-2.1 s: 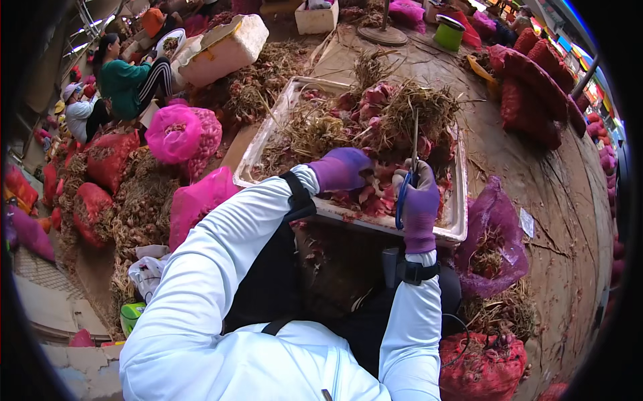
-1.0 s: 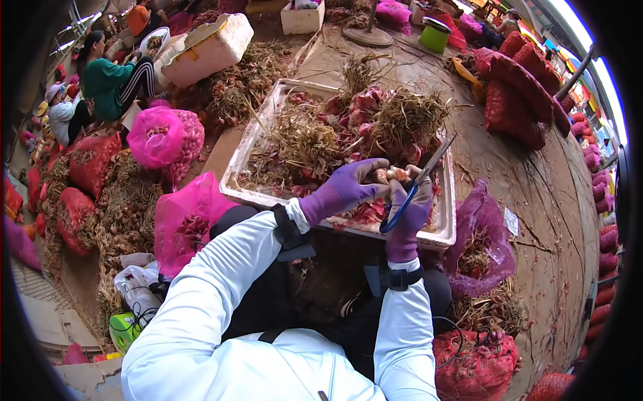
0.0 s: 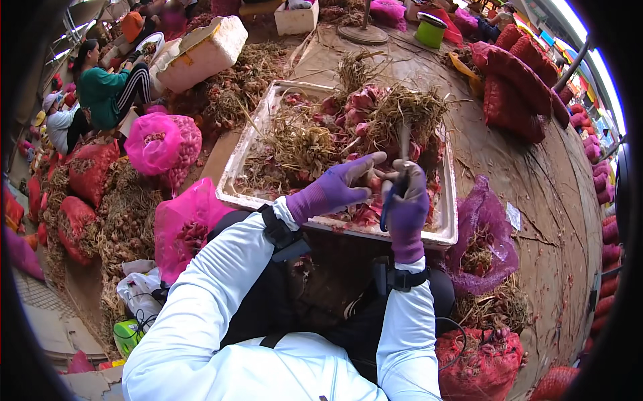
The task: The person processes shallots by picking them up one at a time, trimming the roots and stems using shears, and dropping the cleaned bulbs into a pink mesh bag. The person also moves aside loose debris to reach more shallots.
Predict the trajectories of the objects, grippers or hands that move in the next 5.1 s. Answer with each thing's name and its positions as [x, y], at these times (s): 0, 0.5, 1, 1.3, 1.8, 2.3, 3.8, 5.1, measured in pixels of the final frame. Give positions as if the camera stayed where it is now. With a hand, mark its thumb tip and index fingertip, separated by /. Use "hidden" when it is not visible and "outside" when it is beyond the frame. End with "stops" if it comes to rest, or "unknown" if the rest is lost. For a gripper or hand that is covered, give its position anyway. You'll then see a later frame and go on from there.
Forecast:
blue-handled shears: [403, 170] [408, 178] [403, 177] [411, 186] [407, 177] [412, 177] [413, 177] [404, 175]
left hand: [368, 194]/[380, 153] [369, 182]/[378, 167] [366, 176]/[369, 171] [365, 170]/[370, 172] [376, 177]/[389, 167] [374, 184]/[377, 159] [373, 176]/[381, 177] [371, 175]/[378, 164]

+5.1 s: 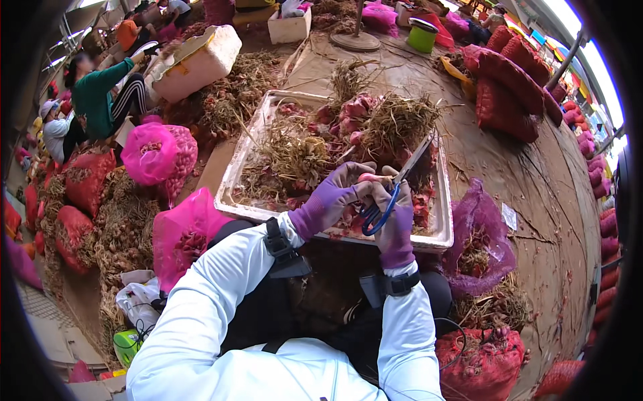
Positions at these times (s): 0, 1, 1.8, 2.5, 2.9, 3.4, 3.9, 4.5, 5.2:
blue-handled shears: [398, 181] [399, 184] [367, 193] [363, 195] [373, 196] [393, 185] [400, 188] [401, 190] [350, 197]
small red shallot: [369, 181] [352, 160] [343, 156] [349, 164] [359, 152] [357, 159] [369, 182] [370, 188] [337, 142]
left hand: [366, 182]/[372, 171] [346, 155]/[351, 149] [345, 152]/[352, 136] [338, 149]/[359, 146] [346, 158]/[357, 150] [356, 167]/[363, 163] [366, 188]/[374, 179] [363, 193]/[374, 180] [327, 142]/[342, 127]
right hand: [379, 182]/[385, 169] [375, 185]/[391, 170] [347, 206]/[367, 194] [341, 208]/[364, 186] [353, 193]/[361, 196] [365, 188]/[378, 180] [382, 189]/[394, 174] [381, 187]/[392, 177] [343, 209]/[333, 208]

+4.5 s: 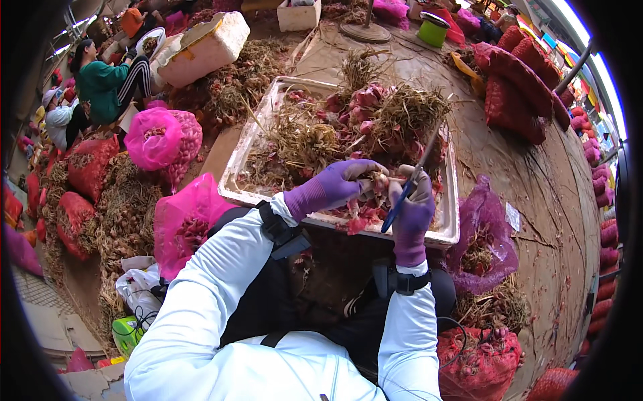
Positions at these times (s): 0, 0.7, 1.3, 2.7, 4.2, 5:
blue-handled shears: [410, 183] [359, 188] [365, 189] [397, 182] [396, 185] [408, 180]
small red shallot: [379, 179] [347, 131] [350, 131] [378, 176] [368, 190] [375, 181]
left hand: [372, 185]/[383, 172] [337, 131]/[352, 116] [336, 133]/[351, 117] [374, 175]/[385, 151] [368, 198]/[380, 184] [377, 194]/[383, 175]
right hand: [390, 180]/[401, 170] [352, 200]/[340, 198] [383, 198]/[341, 197] [377, 182]/[389, 169] [383, 193]/[388, 174] [388, 188]/[400, 170]

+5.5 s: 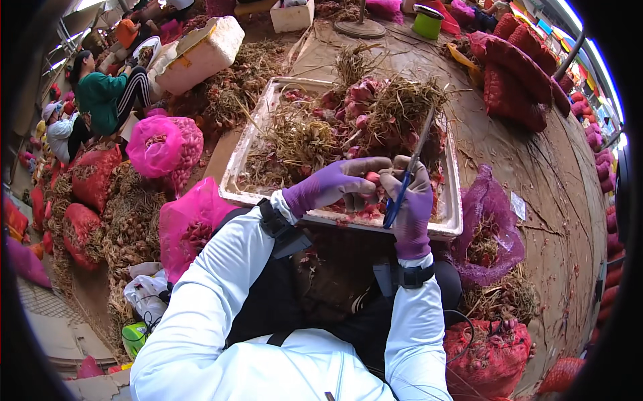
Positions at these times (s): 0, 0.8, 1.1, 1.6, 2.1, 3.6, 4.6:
blue-handled shears: [408, 174] [373, 184] [394, 175] [387, 171] [399, 167] [407, 164] [413, 170]
small red shallot: [373, 179] [344, 150] [257, 130] hidden hidden hidden hidden
red shallot with dry stem and loose skin: hidden hidden hidden hidden hidden [370, 150] [374, 175]
left hand: [375, 184]/[386, 164] [339, 133]/[350, 142] [251, 117]/[259, 115] [204, 238]/[199, 234] [336, 179]/[353, 165] [357, 134]/[369, 144] [375, 164]/[387, 164]
right hand: [387, 172]/[394, 161] [349, 192]/[368, 182] [373, 175]/[381, 169] [366, 169]/[374, 163] [377, 167]/[387, 157] [367, 173]/[395, 152] [392, 174]/[404, 154]

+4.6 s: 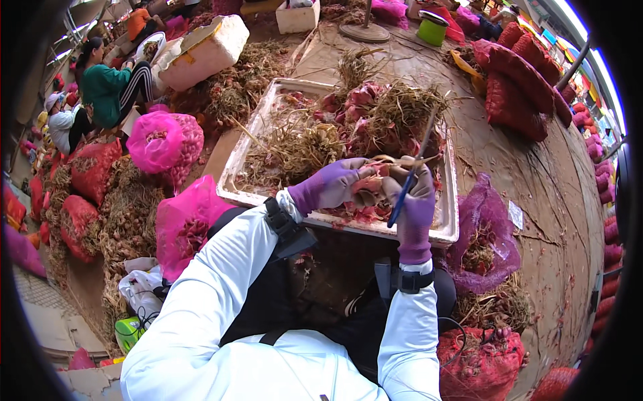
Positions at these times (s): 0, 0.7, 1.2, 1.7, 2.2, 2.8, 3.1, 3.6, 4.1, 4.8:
blue-handled shears: [411, 175] [418, 179] [423, 182] [423, 182] [428, 180] [400, 175] [412, 176] [401, 176] [409, 178] [403, 180]
red shallot with dry stem and loose skin: [372, 178] [380, 176] [390, 178] [385, 177] [378, 176] [382, 175] [383, 173] [383, 174] [374, 171] [376, 186]
left hand: [372, 168]/[384, 168] [374, 179]/[368, 169] [380, 192]/[382, 176] [376, 180]/[385, 167] [366, 178]/[380, 160] [366, 158]/[373, 143] [379, 186]/[389, 171] [379, 186]/[391, 165] [364, 145]/[375, 164] [376, 162]/[384, 168]
right hand: [389, 178]/[402, 159] [399, 175]/[411, 164] [403, 188]/[415, 171] [402, 182]/[412, 172] [403, 178]/[415, 168] [379, 181]/[395, 166] [390, 178]/[401, 163] [382, 182]/[396, 166] [390, 183]/[395, 165] [384, 188]/[387, 172]

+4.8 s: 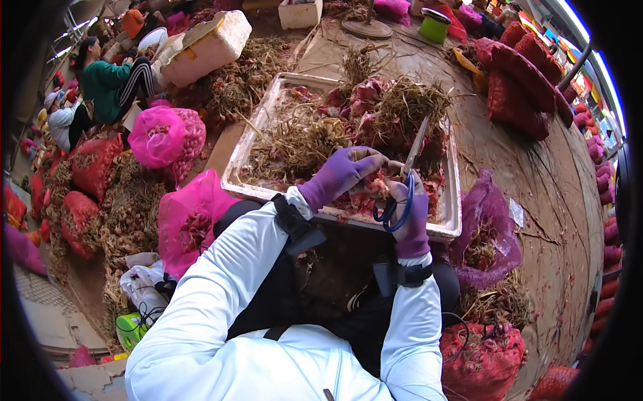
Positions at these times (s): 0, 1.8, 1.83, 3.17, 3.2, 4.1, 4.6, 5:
blue-handled shears: [406, 174] [389, 170] [388, 170] [383, 176] [383, 175] [378, 181] [383, 179] [409, 181]
red shallot with dry stem and loose skin: [380, 180] [363, 132] [362, 131] [360, 124] [359, 123] [358, 131] [365, 129] [346, 124]
left hand: [380, 156]/[387, 163] [356, 139]/[353, 118] [355, 137]/[351, 116] [351, 123]/[360, 115] [348, 121]/[357, 114] [342, 133]/[354, 117] [360, 130]/[373, 125] [353, 130]/[356, 125]
right hand: [388, 183]/[390, 167] [368, 186]/[400, 170] [366, 187]/[398, 171] [366, 184]/[381, 182] [364, 184]/[380, 183] [354, 191]/[380, 182] [359, 187]/[377, 176] [377, 184]/[399, 171]

